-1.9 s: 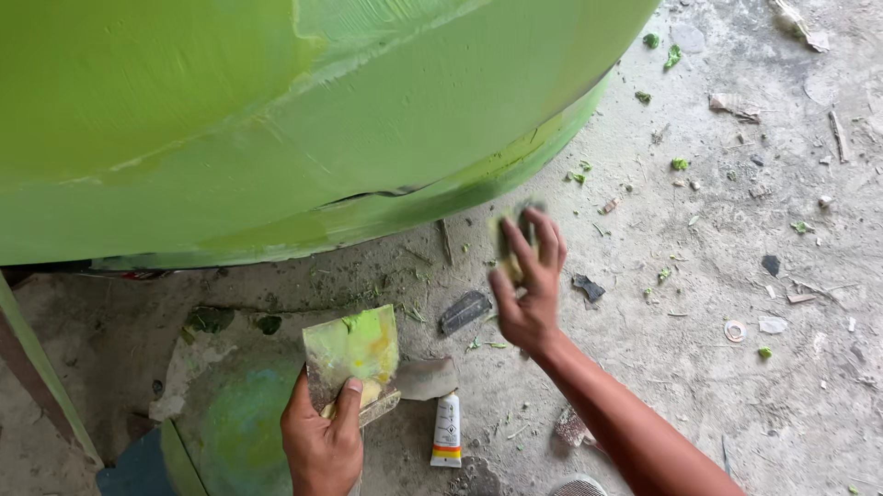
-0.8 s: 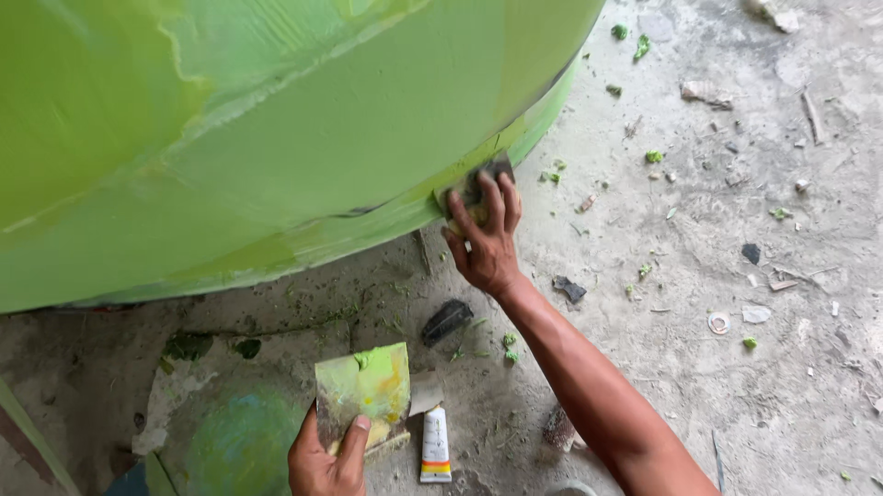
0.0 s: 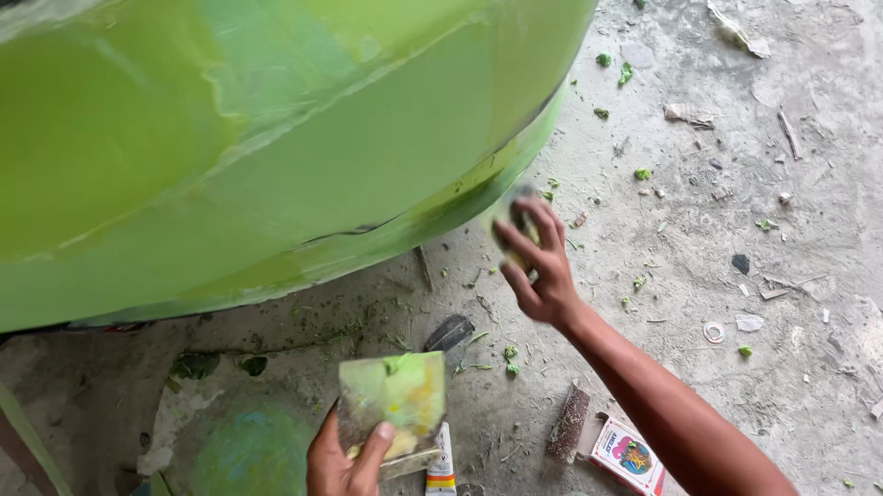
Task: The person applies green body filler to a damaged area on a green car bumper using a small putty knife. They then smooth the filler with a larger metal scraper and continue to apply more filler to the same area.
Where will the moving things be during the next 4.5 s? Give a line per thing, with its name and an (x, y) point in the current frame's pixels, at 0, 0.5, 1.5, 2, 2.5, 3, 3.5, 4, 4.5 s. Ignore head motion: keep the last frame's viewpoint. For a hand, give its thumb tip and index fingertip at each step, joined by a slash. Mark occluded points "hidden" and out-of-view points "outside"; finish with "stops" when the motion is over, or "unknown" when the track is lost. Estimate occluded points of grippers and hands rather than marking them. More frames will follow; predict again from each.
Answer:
large metal scraper: (393, 406) (418, 407) (346, 401) (346, 406) (353, 407) (359, 407) (362, 406) (363, 409) (368, 411)
small putty knife: (517, 225) (504, 325) (439, 250) (423, 211) (471, 229) (454, 198) (499, 209) (490, 179) (504, 173)
left hand: (384, 425)/(369, 393) (403, 420)/(402, 387) (346, 422)/(325, 393) (345, 425)/(331, 400) (351, 427)/(333, 399) (357, 423)/(337, 404) (359, 423)/(341, 400) (361, 426)/(339, 400) (364, 427)/(349, 399)
right hand: (500, 263)/(499, 220) (519, 361)/(492, 324) (457, 255)/(452, 256) (443, 194)/(421, 200) (489, 227)/(500, 236) (472, 179)/(451, 188) (519, 207)/(510, 208) (510, 155)/(488, 171) (536, 156)/(516, 162)

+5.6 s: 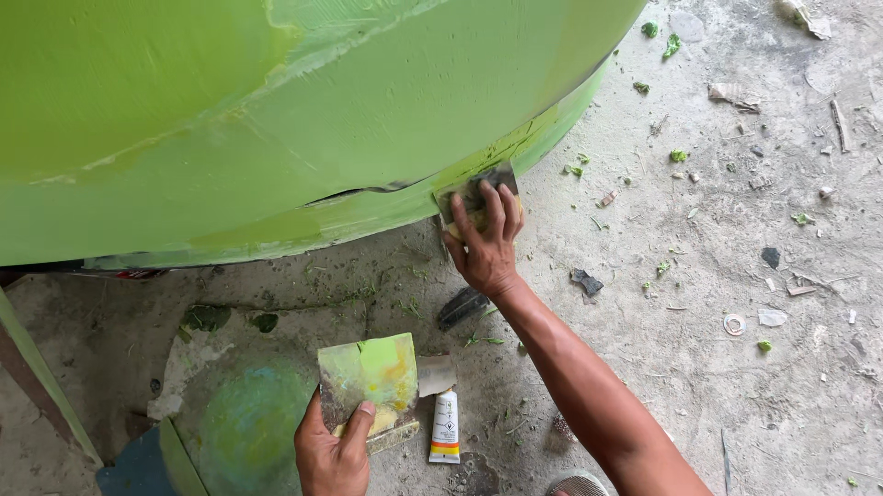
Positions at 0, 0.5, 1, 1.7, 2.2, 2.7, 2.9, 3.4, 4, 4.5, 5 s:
large metal scraper: (368, 386) (377, 386) (378, 386) (380, 385) (382, 383) (453, 387) (465, 395) (423, 375) (393, 353) stops
small putty knife: (476, 198) (481, 198) (475, 186) (515, 166) (547, 148) (530, 329) (514, 366) (495, 330) (532, 185) (540, 190) (556, 174)
left hand: (365, 403)/(346, 379) (375, 401)/(351, 376) (373, 401)/(357, 379) (379, 400)/(351, 375) (384, 397)/(344, 374) (440, 404)/(440, 376) (452, 403)/(453, 367) (416, 397)/(419, 362) (392, 377)/(373, 349) (396, 371)/(374, 345) (394, 377)/(370, 351)
right hand: (444, 234)/(455, 200) (445, 235)/(456, 201) (440, 222)/(445, 193) (480, 213)/(488, 175) (513, 195)/(523, 150) (591, 359)/(535, 331) (557, 422)/(502, 371) (490, 392)/(458, 354) (506, 223)/(497, 184) (512, 223)/(502, 191) (530, 210)/(519, 177)

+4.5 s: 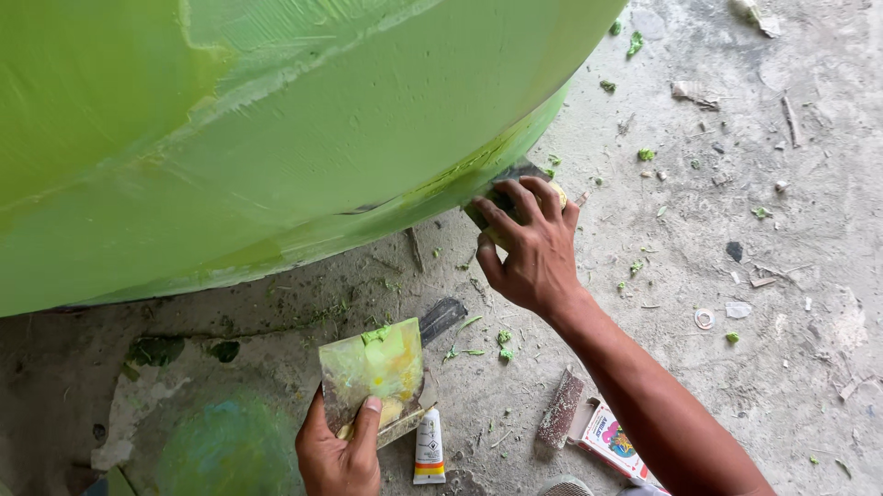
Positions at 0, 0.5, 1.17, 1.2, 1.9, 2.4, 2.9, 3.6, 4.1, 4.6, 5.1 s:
large metal scraper: (373, 376) (371, 381) (376, 384) (375, 386) (378, 393) (379, 393) (376, 392) (382, 390) (378, 393) (374, 396) (317, 398)
small putty knife: (515, 201) (530, 183) (526, 181) (527, 186) (502, 196) (504, 197) (539, 179) (518, 181) (478, 216) (480, 215) (418, 247)
left hand: (371, 399)/(346, 371) (369, 405)/(341, 377) (374, 408)/(349, 377) (374, 408)/(351, 378) (375, 413)/(352, 380) (376, 413)/(354, 383) (373, 416)/(344, 383) (380, 409)/(357, 379) (375, 409)/(348, 379) (370, 410)/(348, 382) (315, 417)/(299, 389)
right hand: (487, 236)/(475, 203) (505, 221)/(492, 187) (498, 221)/(490, 183) (500, 223)/(490, 185) (475, 235)/(466, 197) (475, 235)/(467, 196) (509, 220)/(505, 179) (489, 220)/(479, 182) (448, 255)/(439, 214) (450, 253)/(444, 213) (387, 287)/(380, 243)

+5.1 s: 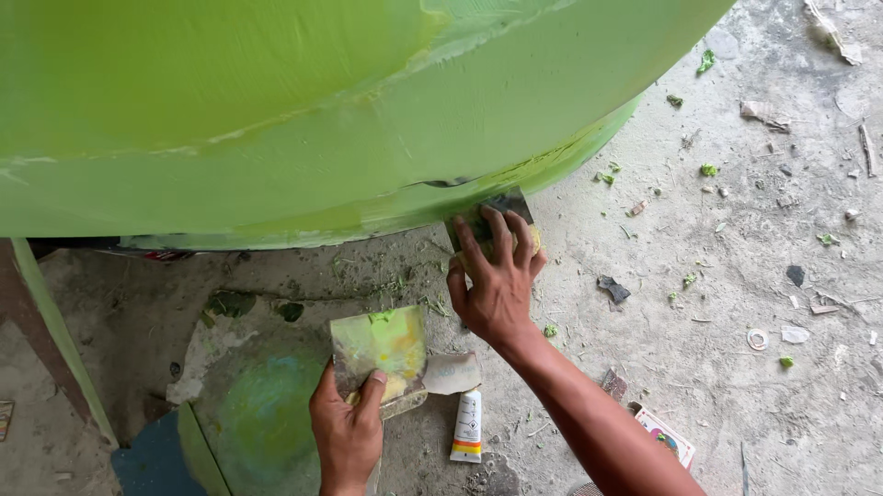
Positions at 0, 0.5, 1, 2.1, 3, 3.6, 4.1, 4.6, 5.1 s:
large metal scraper: (379, 358) (363, 356) (408, 376) (401, 364) (410, 365) (392, 353) (395, 356) stops
small putty knife: (491, 227) (495, 227) (447, 333) (549, 212) (471, 336) (527, 224) (518, 211) (518, 210) (500, 181)
left hand: (378, 374)/(363, 348) (361, 373)/(340, 348) (393, 387)/(394, 368) (393, 375)/(369, 337) (402, 380)/(401, 348) (392, 370)/(372, 345) (394, 371)/(367, 347) (400, 370)/(391, 355) (394, 369)/(392, 345)
right hand: (457, 262)/(458, 220) (464, 261)/(464, 220) (484, 354)/(441, 342) (517, 245)/(519, 203) (468, 382)/(441, 351) (549, 230)/(534, 221) (541, 211)/(528, 202) (539, 215)/(523, 202) (528, 159)/(507, 167)

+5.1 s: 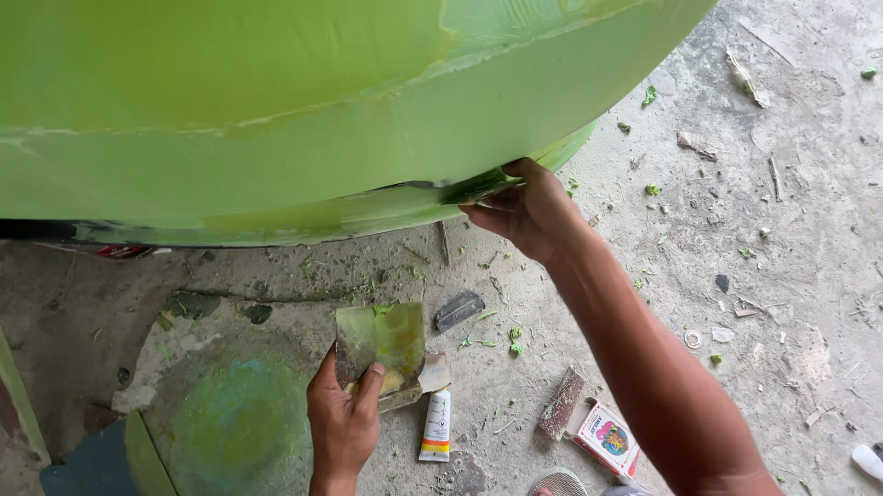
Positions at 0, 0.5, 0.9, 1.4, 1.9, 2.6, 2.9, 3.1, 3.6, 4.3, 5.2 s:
large metal scraper: (379, 354) (376, 347) (366, 343) (360, 342) (413, 366) (459, 376) (465, 378) (467, 380) (463, 373) (468, 375) (458, 370)
small putty knife: (479, 187) (477, 207) (477, 205) (468, 191) (495, 292) (566, 326) (590, 344) (573, 349) (582, 327) (577, 353) (574, 312)
left hand: (375, 365)/(372, 342) (371, 359)/(367, 330) (362, 355)/(360, 326) (355, 353)/(355, 328) (400, 379)/(406, 355) (441, 384)/(441, 352) (445, 383)/(451, 353) (449, 385)/(452, 350) (442, 381)/(446, 347) (447, 381)/(455, 353) (437, 382)/(437, 343)
right hand: (505, 168)/(485, 175) (502, 205)/(482, 205) (502, 207)/(481, 207) (484, 185)/(459, 188) (514, 316)/(479, 290) (589, 345)/(566, 333) (580, 351)/(557, 339) (580, 347)/(550, 345) (603, 340)/(585, 320) (584, 359)/(557, 349) (591, 332)/(570, 299)

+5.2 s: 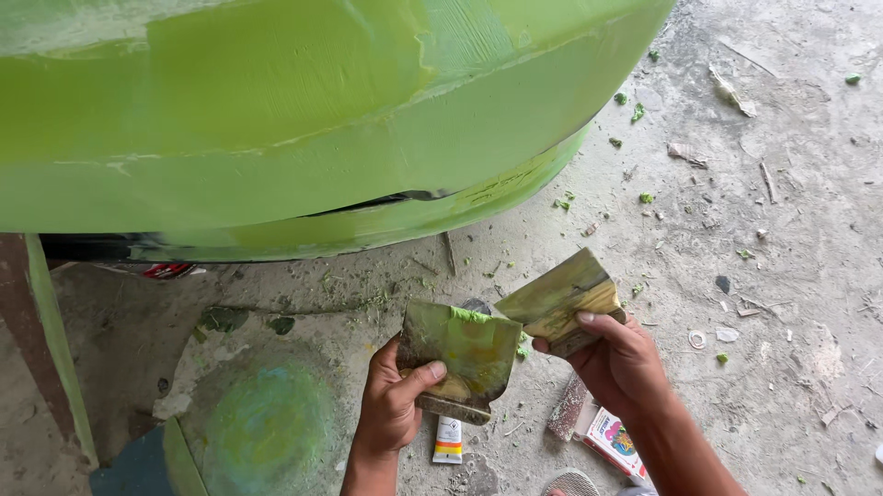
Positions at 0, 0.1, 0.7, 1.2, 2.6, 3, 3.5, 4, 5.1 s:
large metal scraper: (459, 357) (459, 358) (457, 356) (449, 353) (518, 380) (487, 359) (460, 348) (455, 398) (474, 338)
small putty knife: (563, 302) (554, 310) (546, 319) (531, 355) (548, 347) (564, 292) (564, 329) (506, 314) (536, 319)
left hand: (440, 367)/(440, 334) (437, 368)/(440, 338) (441, 363)/(445, 336) (429, 364)/(431, 340) (501, 386)/(523, 365) (471, 365)/(477, 337) (443, 357)/(444, 321) (471, 382)/(475, 388) (477, 362)/(472, 329)
right hand: (578, 318)/(560, 291) (568, 325)/(552, 295) (557, 330)/(540, 324) (531, 358)/(506, 346) (532, 313)/(533, 322) (578, 290)/(586, 261) (555, 337)/(544, 330) (513, 305)/(516, 282) (537, 310)/(552, 297)

